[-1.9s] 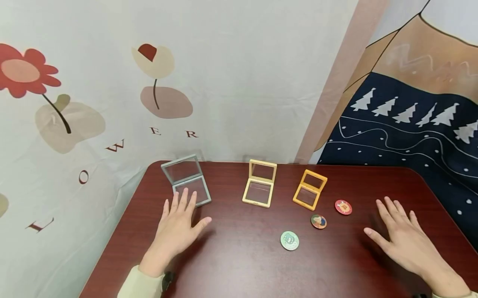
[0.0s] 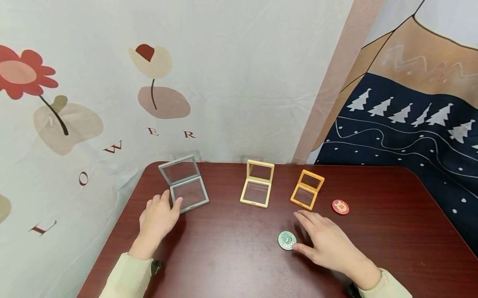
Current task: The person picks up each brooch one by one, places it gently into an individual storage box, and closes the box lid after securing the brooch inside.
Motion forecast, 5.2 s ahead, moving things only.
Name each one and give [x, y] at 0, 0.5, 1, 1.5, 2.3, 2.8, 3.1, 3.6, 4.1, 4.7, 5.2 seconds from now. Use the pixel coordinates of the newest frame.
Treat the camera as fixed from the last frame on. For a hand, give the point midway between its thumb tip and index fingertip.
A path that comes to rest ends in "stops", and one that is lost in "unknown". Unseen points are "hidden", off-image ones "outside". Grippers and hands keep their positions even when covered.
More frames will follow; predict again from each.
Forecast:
green round brooch: [287, 240] [287, 240] [287, 240] [287, 239] [283, 230] [278, 224] [274, 222] [267, 218] [258, 216] [244, 214] [225, 216]
gray hinged storage box: [185, 183] [185, 183] [185, 183] [185, 184] [187, 189] [189, 193] [190, 194] [195, 200] [197, 204] [199, 208] [201, 212]
left hand: [167, 195] [166, 204] [166, 210] [167, 211] [171, 218] [173, 222] [174, 224] [176, 229] [177, 233] [177, 237] [177, 239]
right hand: [288, 231] [279, 238] [279, 241] [279, 241] [276, 232] [270, 226] [265, 224] [258, 221] [248, 219] [235, 215] [217, 218]

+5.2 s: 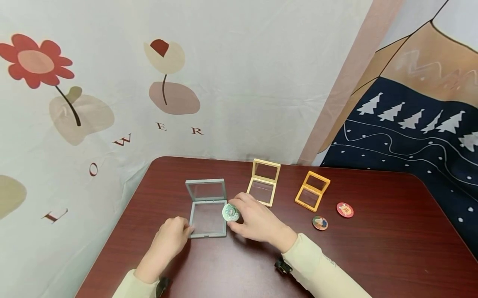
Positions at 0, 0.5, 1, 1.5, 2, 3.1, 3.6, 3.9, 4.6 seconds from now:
green round brooch: [231, 213] [218, 219] [211, 222] stops
gray hinged storage box: [208, 208] [209, 211] [210, 213] [210, 212] [210, 213] [210, 216] [209, 219] stops
right hand: [223, 214] [209, 220] [203, 224] [202, 224] [207, 213] [218, 193] [217, 203] [215, 215] [218, 236]

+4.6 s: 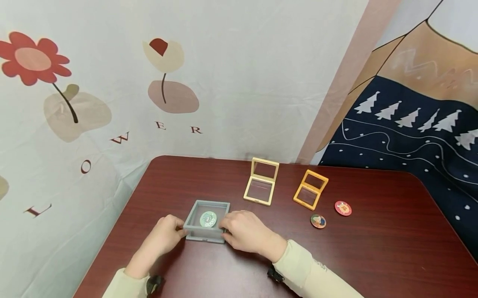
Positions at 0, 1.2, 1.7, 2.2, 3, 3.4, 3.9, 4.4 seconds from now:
left hand: [180, 235] [178, 233] [178, 240] [177, 241] [177, 241] [177, 241] [182, 226] [202, 200]
right hand: [216, 234] [217, 243] [217, 246] [221, 238] [277, 222] [298, 217] [323, 212] [331, 208]

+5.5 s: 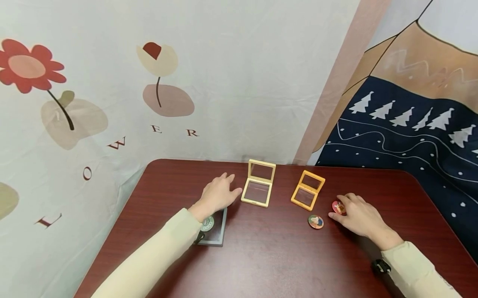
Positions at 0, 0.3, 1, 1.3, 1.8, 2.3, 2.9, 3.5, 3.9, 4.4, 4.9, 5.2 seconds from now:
red round brooch: [339, 208] [339, 208] [339, 207] [338, 207] [342, 203] [343, 196] [325, 190] [301, 190] [285, 191] [272, 198] [263, 208] [261, 209]
pale yellow hinged storage box: [258, 183] [258, 183] [259, 183] [259, 183] [258, 185] [258, 187] [259, 191] [260, 193] [261, 196] [262, 199] stops
left hand: [231, 182] [236, 187] [237, 198] [236, 199] [236, 202] [236, 205] [237, 210] [239, 214] [240, 217] [241, 220] stops
right hand: [329, 207] [330, 209] [331, 209] [331, 208] [334, 203] [334, 195] [317, 189] [292, 189] [276, 192] [262, 199] [254, 208] [252, 210]

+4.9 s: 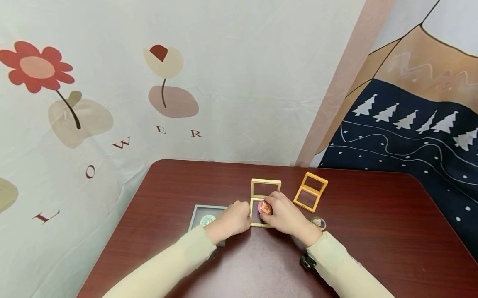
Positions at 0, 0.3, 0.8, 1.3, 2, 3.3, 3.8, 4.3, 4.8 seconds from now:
pale yellow hinged storage box: [265, 202] [265, 202] [265, 202] [265, 202] [265, 203] [265, 209] stops
right hand: [257, 209] [255, 211] [255, 212] [262, 201] [273, 183] [273, 196] [270, 209] [271, 216] [270, 221]

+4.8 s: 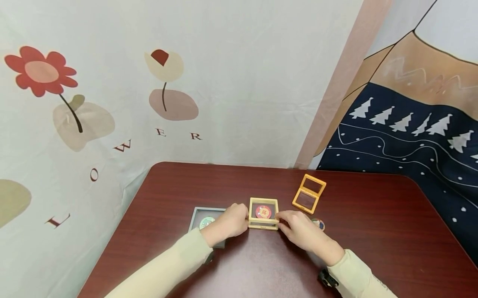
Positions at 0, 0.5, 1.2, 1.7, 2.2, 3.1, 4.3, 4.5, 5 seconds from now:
left hand: [239, 226] [240, 223] [239, 225] [240, 226] [240, 226] [242, 226] [242, 226] [241, 225] [254, 207]
right hand: [269, 222] [268, 226] [270, 228] [270, 231] [270, 232] [271, 231] [308, 227] stops

